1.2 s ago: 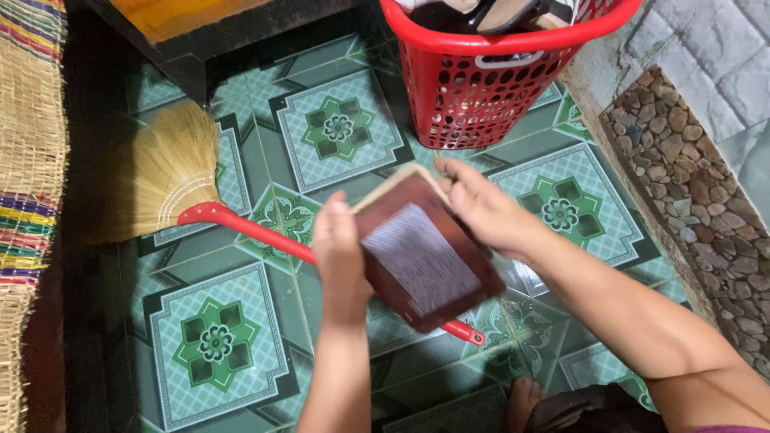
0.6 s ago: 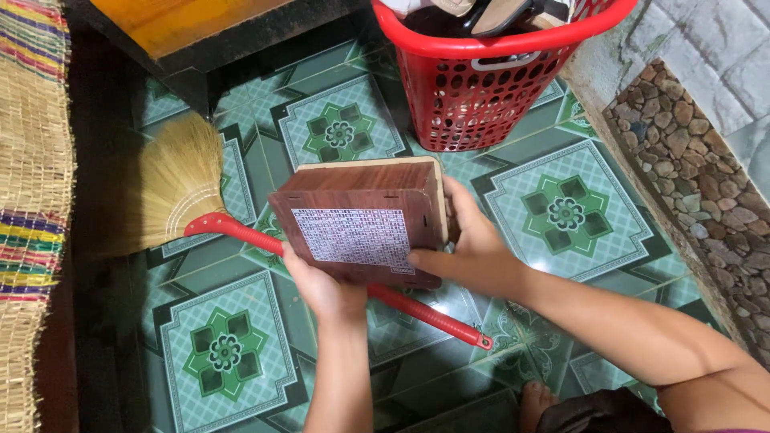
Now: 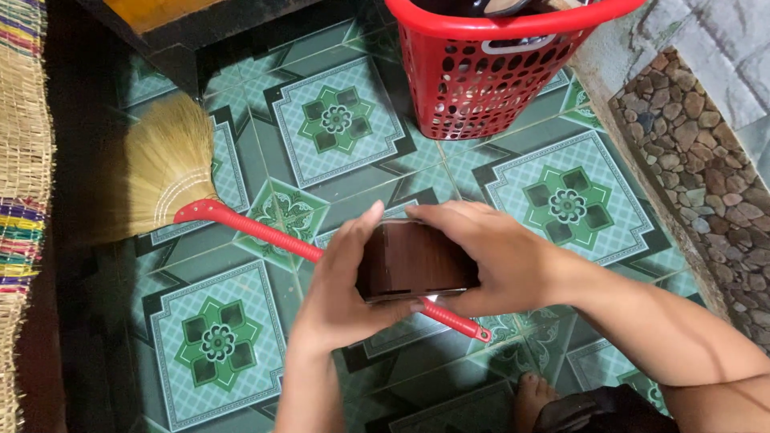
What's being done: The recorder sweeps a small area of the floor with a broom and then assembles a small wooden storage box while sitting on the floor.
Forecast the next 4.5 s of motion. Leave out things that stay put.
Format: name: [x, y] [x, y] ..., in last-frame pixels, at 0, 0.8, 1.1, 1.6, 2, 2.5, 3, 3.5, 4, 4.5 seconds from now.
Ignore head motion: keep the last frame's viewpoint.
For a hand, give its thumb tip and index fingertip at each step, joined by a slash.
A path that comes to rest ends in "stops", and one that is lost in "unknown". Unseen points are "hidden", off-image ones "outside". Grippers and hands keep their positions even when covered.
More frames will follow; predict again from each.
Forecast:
small reddish-brown wooden box: [416, 259] [429, 222] [433, 236] [423, 239] [428, 242] [418, 238] [440, 274] [441, 273] [414, 257] [418, 261]
left hand: [415, 308]/[376, 207] [382, 282]/[383, 236] [426, 318]/[407, 257] [439, 325]/[398, 271] [469, 357]/[409, 287] [449, 314]/[424, 287] [402, 277]/[404, 254] [394, 226]/[396, 212] [347, 225]/[357, 212] [361, 232]/[364, 219]
right hand: [445, 306]/[414, 209] [432, 290]/[471, 206] [441, 326]/[486, 219] [428, 336]/[473, 210] [431, 346]/[489, 212] [424, 331]/[449, 232] [460, 260]/[449, 148] [449, 230]/[436, 202] [466, 220]/[444, 156] [457, 219]/[439, 177]

